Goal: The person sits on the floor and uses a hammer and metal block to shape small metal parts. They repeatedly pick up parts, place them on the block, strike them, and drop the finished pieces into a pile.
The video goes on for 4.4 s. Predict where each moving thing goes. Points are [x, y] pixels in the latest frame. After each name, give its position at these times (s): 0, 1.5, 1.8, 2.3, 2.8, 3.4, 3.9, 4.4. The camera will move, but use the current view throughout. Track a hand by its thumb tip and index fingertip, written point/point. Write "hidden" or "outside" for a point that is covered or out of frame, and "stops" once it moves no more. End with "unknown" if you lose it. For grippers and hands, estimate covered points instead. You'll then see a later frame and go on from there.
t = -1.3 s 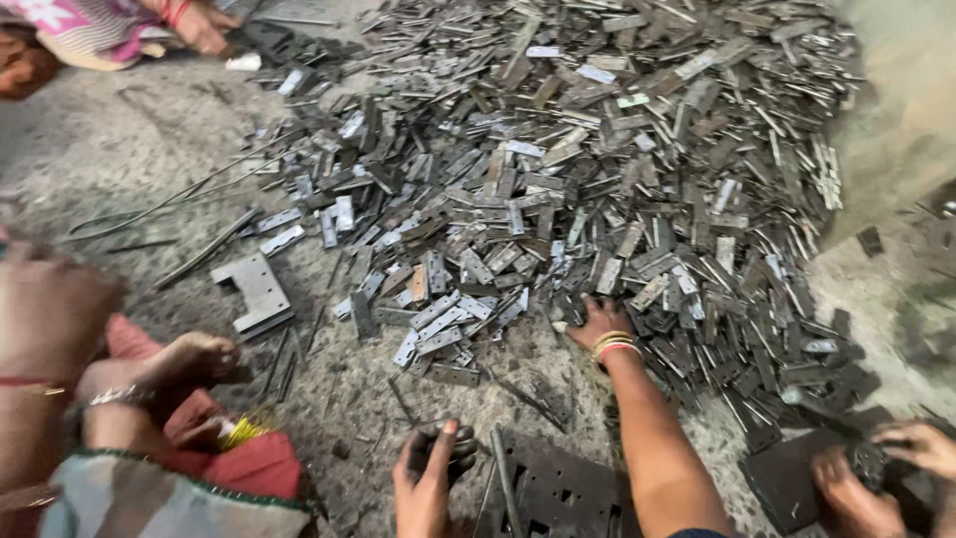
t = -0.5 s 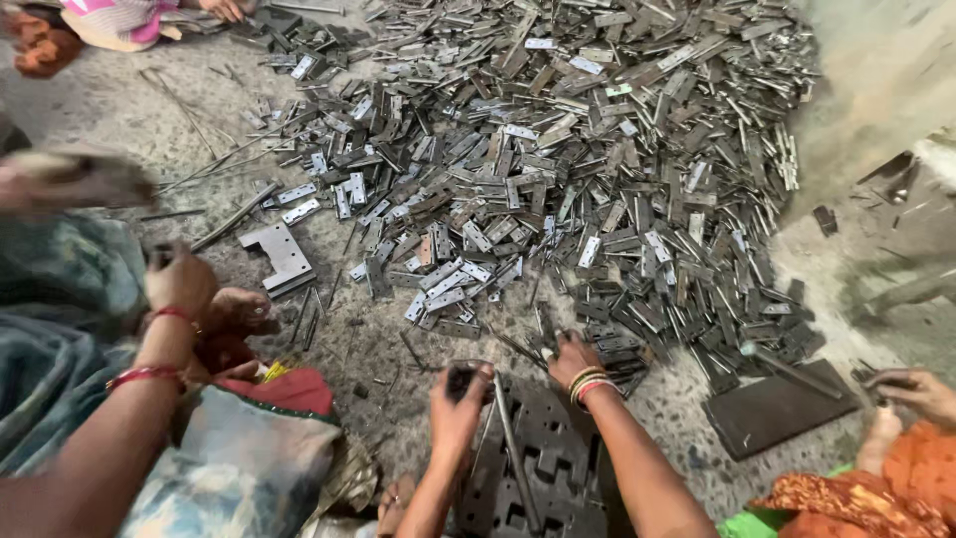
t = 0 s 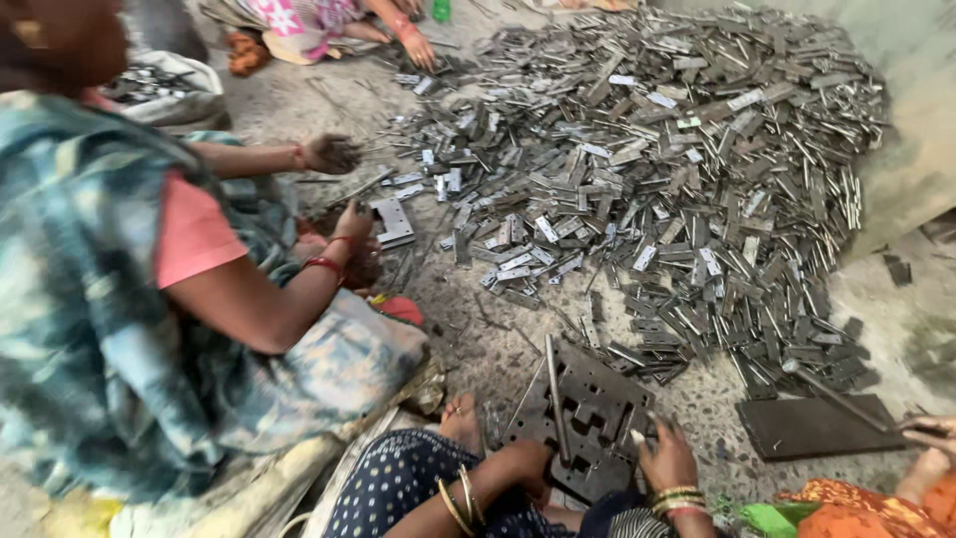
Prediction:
stack of metal hinges: hidden hidden hidden [532, 289] [527, 289] [567, 336] [559, 323] [556, 320]
shiny metal hinge: hidden hidden hidden hidden [615, 307] [594, 343] [583, 332] [585, 331]
left hand: [546, 500]/[547, 473] outside/[578, 500] [619, 494]/[585, 412] [552, 290]/[545, 282] [548, 286]/[541, 282] [591, 341]/[585, 345] [580, 330]/[580, 329] [577, 331]/[577, 327]
right hand: [633, 434]/[655, 403] [641, 498]/[661, 472] [665, 466]/[680, 446] [630, 321]/[627, 304] [614, 322]/[616, 300] [591, 349]/[599, 330] [596, 351]/[594, 342] [597, 347]/[595, 340]

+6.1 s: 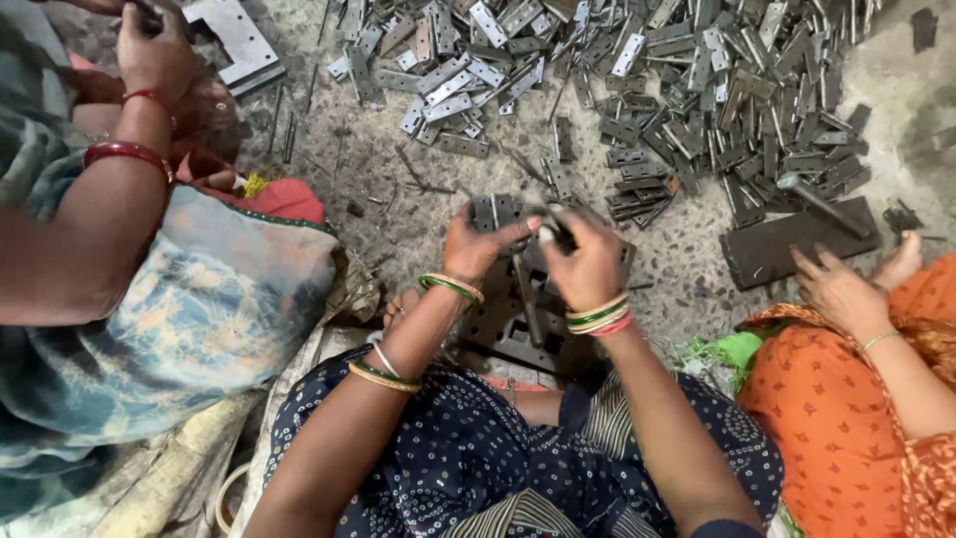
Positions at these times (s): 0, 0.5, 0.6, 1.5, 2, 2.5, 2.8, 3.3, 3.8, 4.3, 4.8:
stack of metal hinges: [494, 215] [472, 197] [476, 197] [462, 184] [448, 170] [440, 176] [442, 179] [444, 182] stops
grey metal hinge: [550, 224] [513, 204] [527, 201] hidden hidden hidden hidden hidden hidden hidden hidden
metal hinge with long pin: hidden hidden hidden [578, 149] [569, 147] [504, 180] [488, 191] [489, 199] [507, 176] [500, 175] [504, 169]
left hand: [528, 222]/[487, 198] [504, 211]/[472, 179] [503, 209]/[469, 178] [481, 175]/[469, 167] [471, 166]/[456, 161] [480, 184]/[419, 170] [478, 190]/[430, 167] [479, 194]/[446, 173] [486, 204]/[451, 176] [479, 200]/[453, 174] [473, 195]/[438, 172]
right hand: [551, 239]/[559, 214] [541, 227]/[533, 212] [545, 226]/[537, 214] [562, 141]/[565, 132] [555, 145]/[560, 134] [515, 199]/[515, 179] [503, 212]/[502, 194] [505, 217]/[504, 197] [523, 188]/[529, 171] [515, 189]/[522, 174] [513, 183]/[520, 167]

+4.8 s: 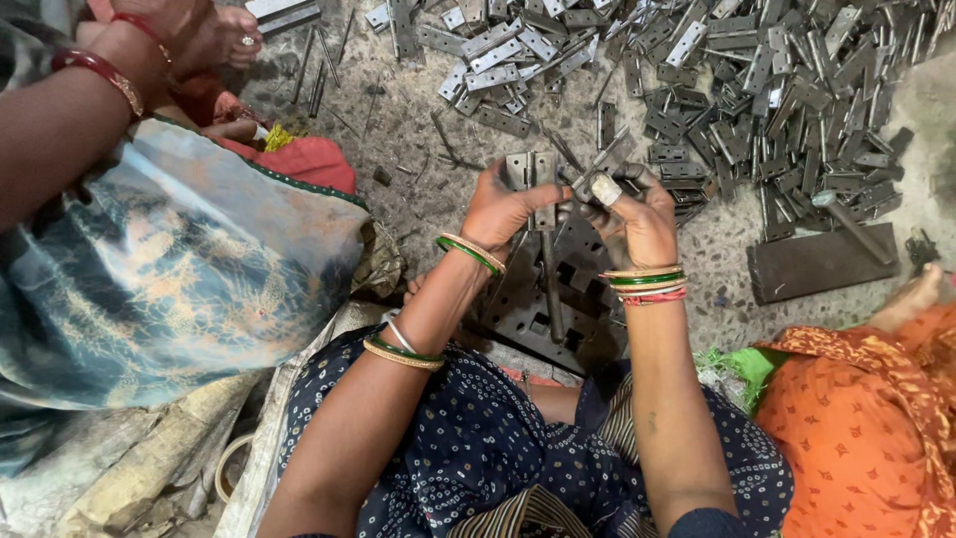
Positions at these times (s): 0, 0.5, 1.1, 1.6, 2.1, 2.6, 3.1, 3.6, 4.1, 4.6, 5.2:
stack of metal hinges: [529, 175] [511, 159] [501, 147] [505, 148] [516, 161] [535, 169] [568, 199] [580, 198] [579, 202] [577, 201] [559, 203]
steel hinge: hidden hidden hidden hidden [625, 232] [712, 199] [625, 242] [631, 227] [626, 236] [617, 244] [641, 212]
left hand: [562, 193]/[511, 158] [550, 173]/[513, 151] [532, 141]/[478, 134] [547, 154]/[478, 137] [557, 170]/[498, 147] [576, 173]/[527, 158] [622, 215]/[576, 182] [632, 227]/[543, 174] [624, 235]/[553, 169] [619, 239]/[546, 173] [601, 179]/[532, 180]
right hand: [607, 186]/[615, 167] [593, 179]/[603, 161] [609, 188]/[608, 160] [625, 167]/[621, 138] [622, 243]/[637, 220] [694, 235]/[717, 212] [621, 254]/[649, 214] [641, 265]/[639, 235] [634, 280]/[638, 245] [628, 272]/[621, 245] [670, 241]/[662, 206]

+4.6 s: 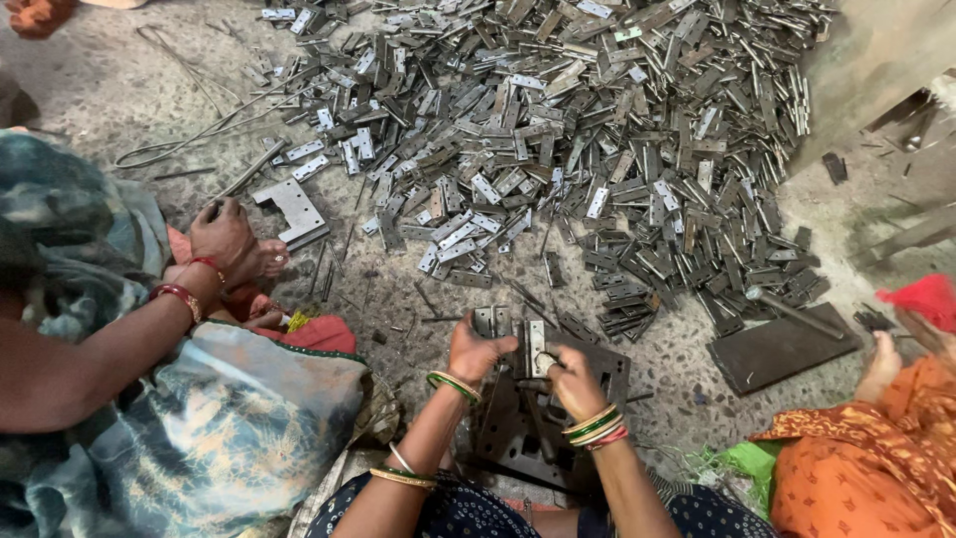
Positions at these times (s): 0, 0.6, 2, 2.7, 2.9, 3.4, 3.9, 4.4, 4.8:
stack of metal hinges: [491, 323] [480, 326] [498, 323] [538, 330] [554, 336] [531, 335] [542, 319] [515, 318] [504, 341]
steel hinge: [532, 348] [533, 322] hidden hidden hidden hidden hidden hidden hidden
steel hinge: hidden hidden hidden [596, 358] [599, 366] [578, 337] hidden hidden hidden
bunch of dark hinges: [629, 317] [629, 317] [629, 317] [629, 317] [629, 317] [629, 317] [631, 312] [615, 325] [610, 332]
left hand: [520, 342]/[472, 309] [494, 306]/[465, 315] [528, 325]/[500, 308] [574, 346]/[555, 326] [580, 354]/[560, 328] [550, 319]/[537, 318] [561, 319]/[535, 313] [535, 307]/[508, 305] [530, 337]/[512, 325]
right hand: [543, 367]/[536, 348] [555, 338]/[547, 316] [610, 362]/[612, 323] [591, 367]/[589, 357] [611, 368]/[610, 364] [602, 355]/[593, 352] [689, 301]/[681, 272] [655, 325]/[651, 317] [632, 344]/[630, 336]

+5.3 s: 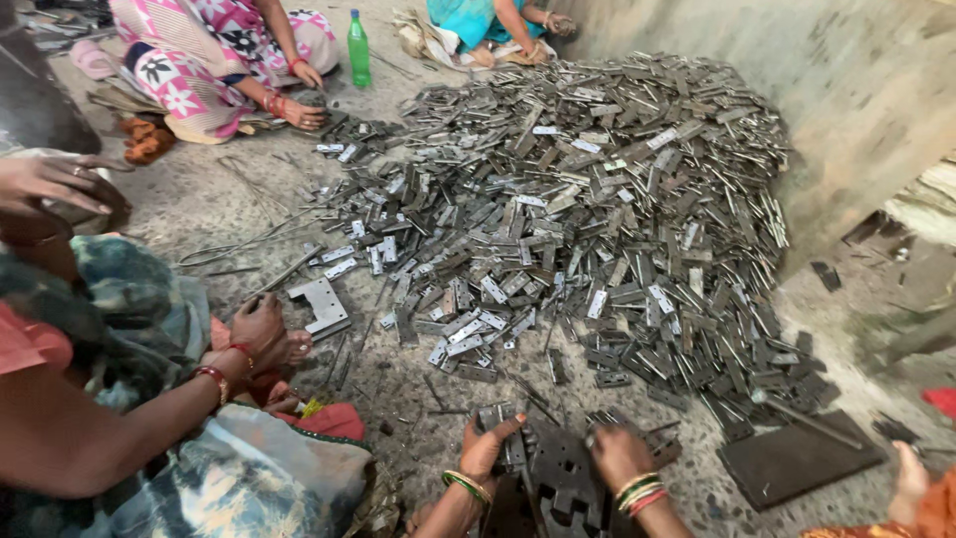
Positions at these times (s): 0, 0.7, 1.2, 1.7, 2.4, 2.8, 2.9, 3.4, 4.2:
stack of metal hinges: [502, 418] [501, 417] [493, 410] [493, 410] [488, 409] [493, 401] [492, 403] [475, 405] [486, 406]
dark metal hinge: hidden hidden hidden hidden [577, 422] [600, 395] hidden hidden hidden
dark metal hinge: hidden hidden hidden hidden hidden hidden hidden [514, 435] [530, 420]
left hand: [518, 419]/[498, 410] [526, 420]/[506, 405] [523, 414]/[481, 400] [522, 424]/[473, 398] [518, 411]/[497, 395] [523, 401]/[483, 390] [523, 407]/[484, 393] [507, 412]/[470, 394] [509, 418]/[490, 394]
right hand: [596, 445]/[601, 431] [596, 449]/[590, 424] [541, 440]/[546, 420] [548, 449]/[543, 433] [576, 426]/[590, 423] [588, 417]/[604, 420] [585, 428]/[602, 427] [517, 445]/[530, 427] [549, 430]/[538, 429]

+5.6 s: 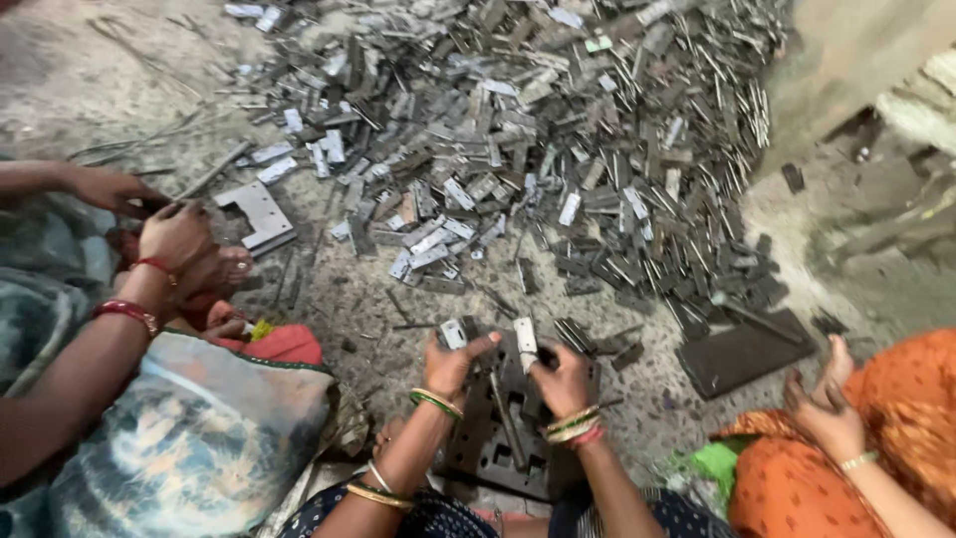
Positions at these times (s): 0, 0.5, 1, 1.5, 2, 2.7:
stack of metal hinges: [457, 333] [436, 337] [446, 341] [442, 335] [431, 326] [477, 311]
pale metal hinge: [526, 341] [499, 356] [495, 366] hidden hidden hidden
left hand: [495, 338]/[462, 321] [478, 346]/[453, 321] [483, 350]/[446, 330] [477, 339]/[437, 321] [460, 319]/[440, 311] [489, 297]/[473, 288]
right hand: [529, 363]/[535, 344] [508, 374]/[504, 350] [501, 379]/[504, 357] [563, 343]/[578, 331] [527, 336]/[533, 318] [547, 300]/[542, 288]

